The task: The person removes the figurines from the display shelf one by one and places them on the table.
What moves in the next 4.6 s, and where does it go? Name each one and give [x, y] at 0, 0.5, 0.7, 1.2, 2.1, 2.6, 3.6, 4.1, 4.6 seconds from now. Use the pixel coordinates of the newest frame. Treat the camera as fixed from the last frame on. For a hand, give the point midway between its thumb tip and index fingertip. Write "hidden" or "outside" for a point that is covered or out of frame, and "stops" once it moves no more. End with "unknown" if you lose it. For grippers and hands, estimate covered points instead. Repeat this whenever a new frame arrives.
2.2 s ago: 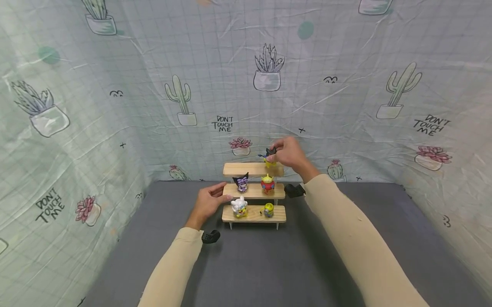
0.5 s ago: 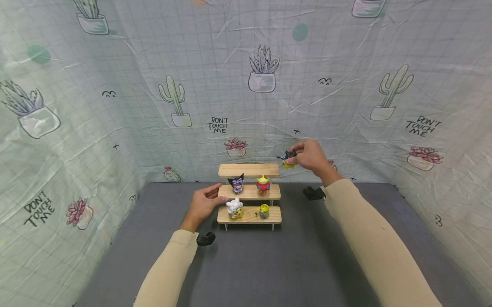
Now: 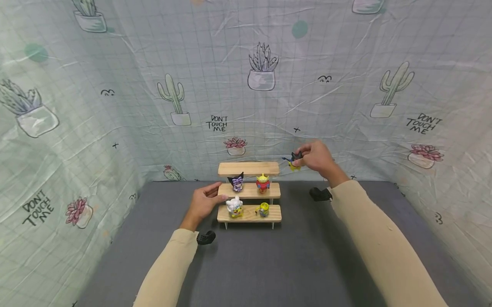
black and yellow figurine: [295, 161] [298, 165] [301, 167] [306, 171] [312, 177] [314, 179] [316, 183] [317, 187] [316, 188]
right hand: [292, 159] [296, 163] [298, 164] [304, 170] [310, 176] [311, 177] [314, 181] [315, 184] [315, 186]

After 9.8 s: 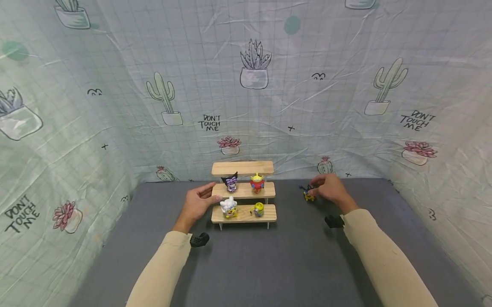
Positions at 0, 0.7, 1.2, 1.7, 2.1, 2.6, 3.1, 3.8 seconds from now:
right hand: [308, 189] [308, 184] [295, 188] [282, 192] [274, 193] [262, 188] [253, 184] [256, 184]

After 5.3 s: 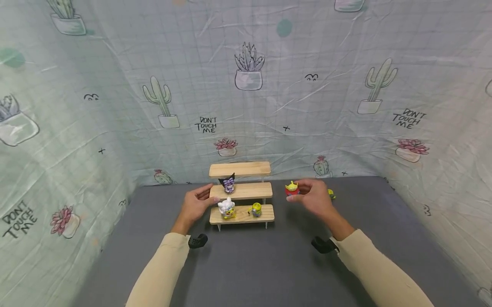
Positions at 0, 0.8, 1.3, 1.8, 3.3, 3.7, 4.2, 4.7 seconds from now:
green alien figurine in red outfit: [291, 190] [305, 194] [313, 196] [317, 196] [332, 198] [335, 200] stops
right hand: [289, 190] [302, 195] [309, 197] [314, 196] [329, 201] [331, 201] stops

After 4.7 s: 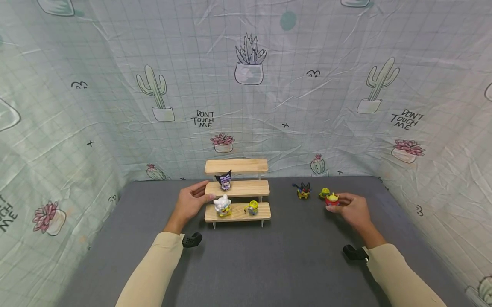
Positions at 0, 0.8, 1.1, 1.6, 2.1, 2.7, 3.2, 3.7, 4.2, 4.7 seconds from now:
right hand: [329, 202] [327, 203] [326, 203] [325, 203] [326, 202] [325, 202] [326, 202] [327, 203] [334, 198] [332, 188]

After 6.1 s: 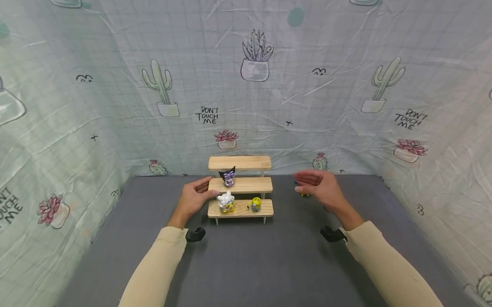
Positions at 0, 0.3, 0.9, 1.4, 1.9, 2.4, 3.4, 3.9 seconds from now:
right hand: [295, 182] [287, 180] [269, 175] [254, 172] [242, 169] [232, 169] [224, 177] [225, 177]

